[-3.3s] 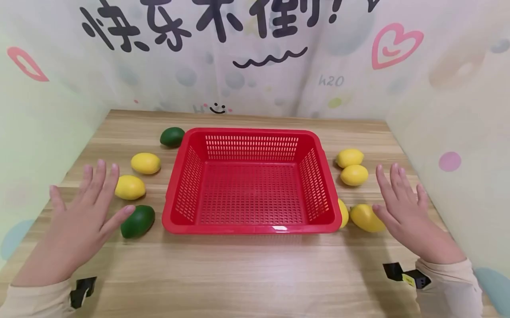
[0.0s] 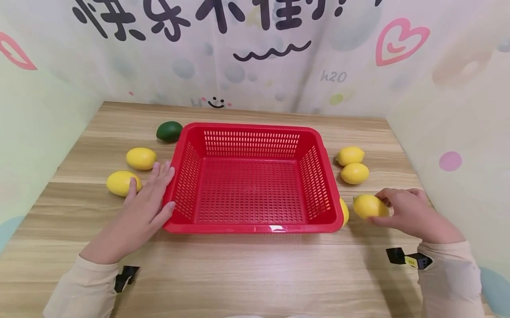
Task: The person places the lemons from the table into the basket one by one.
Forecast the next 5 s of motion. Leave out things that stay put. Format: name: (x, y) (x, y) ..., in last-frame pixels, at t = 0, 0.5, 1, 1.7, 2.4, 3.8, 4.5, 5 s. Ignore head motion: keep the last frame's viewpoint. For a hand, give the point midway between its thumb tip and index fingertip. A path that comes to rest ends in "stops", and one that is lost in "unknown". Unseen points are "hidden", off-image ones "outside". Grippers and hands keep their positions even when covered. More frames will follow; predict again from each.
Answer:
yellow lemon: (371, 208) (372, 200) (376, 192) (375, 182) (369, 177) (352, 158) (341, 149) (333, 146)
right hand: (370, 211) (371, 203) (374, 196) (374, 187) (367, 182) (352, 164) (340, 155) (334, 151)

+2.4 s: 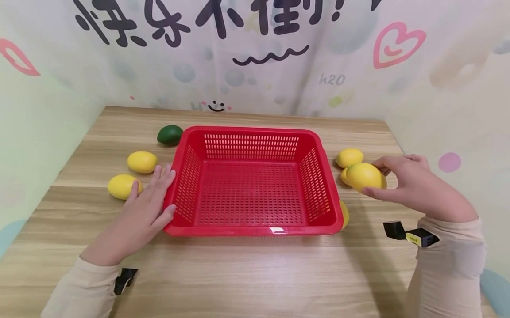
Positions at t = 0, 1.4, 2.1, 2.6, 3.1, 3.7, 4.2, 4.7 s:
yellow lemon: (367, 178) (350, 160) (339, 152) (332, 148) (328, 143) (320, 139) (307, 136) (299, 134)
right hand: (365, 183) (350, 166) (339, 157) (332, 154) (328, 149) (320, 142) (307, 139) (300, 138)

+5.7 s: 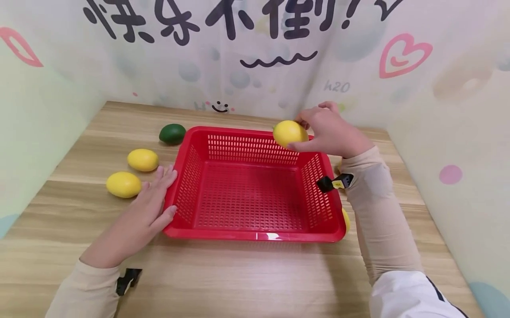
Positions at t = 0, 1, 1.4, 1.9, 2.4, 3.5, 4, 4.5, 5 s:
yellow lemon: (291, 135) (277, 139) (270, 141) (264, 144) (257, 146) (244, 155) (237, 158) (232, 162) (229, 164)
right hand: (290, 139) (277, 143) (270, 144) (263, 147) (258, 149) (245, 157) (238, 161) (234, 166) (230, 166)

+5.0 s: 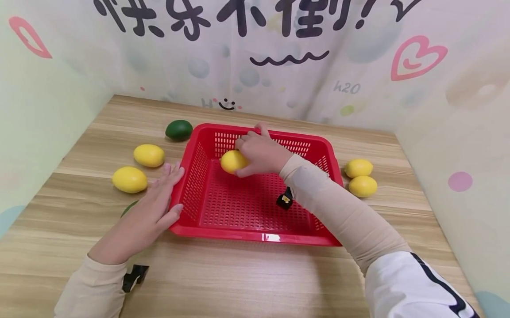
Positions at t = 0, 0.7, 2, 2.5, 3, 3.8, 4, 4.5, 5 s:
yellow lemon: (236, 163) (231, 166) stops
right hand: (237, 165) (233, 169) (227, 170) (229, 171) (234, 167) (261, 146) (266, 148) (285, 146) (304, 146)

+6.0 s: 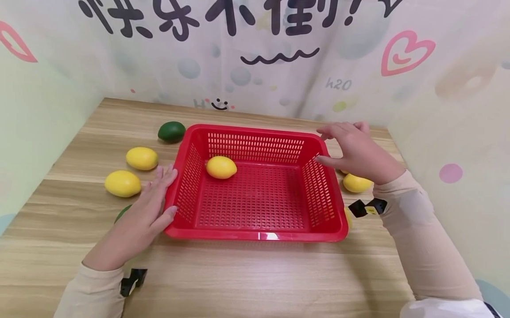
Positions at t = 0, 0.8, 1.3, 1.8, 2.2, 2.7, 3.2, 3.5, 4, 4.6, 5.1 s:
right hand: (316, 148) (334, 159) (337, 166) (339, 177) (337, 187) (336, 196) (332, 206) (333, 213) (333, 220) (331, 222) (336, 216)

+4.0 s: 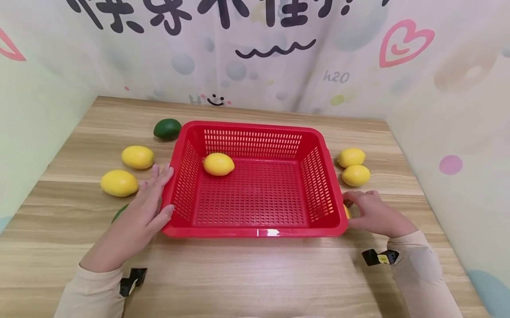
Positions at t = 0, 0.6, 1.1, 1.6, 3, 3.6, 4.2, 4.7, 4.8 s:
yellow lemon: (345, 214) (345, 214) (345, 208) (352, 194) (353, 173) (347, 167) (338, 164) (330, 160) (328, 160)
right hand: (333, 214) (331, 217) (336, 211) (352, 197) (352, 177) (344, 172) (335, 168) (329, 164) (327, 164)

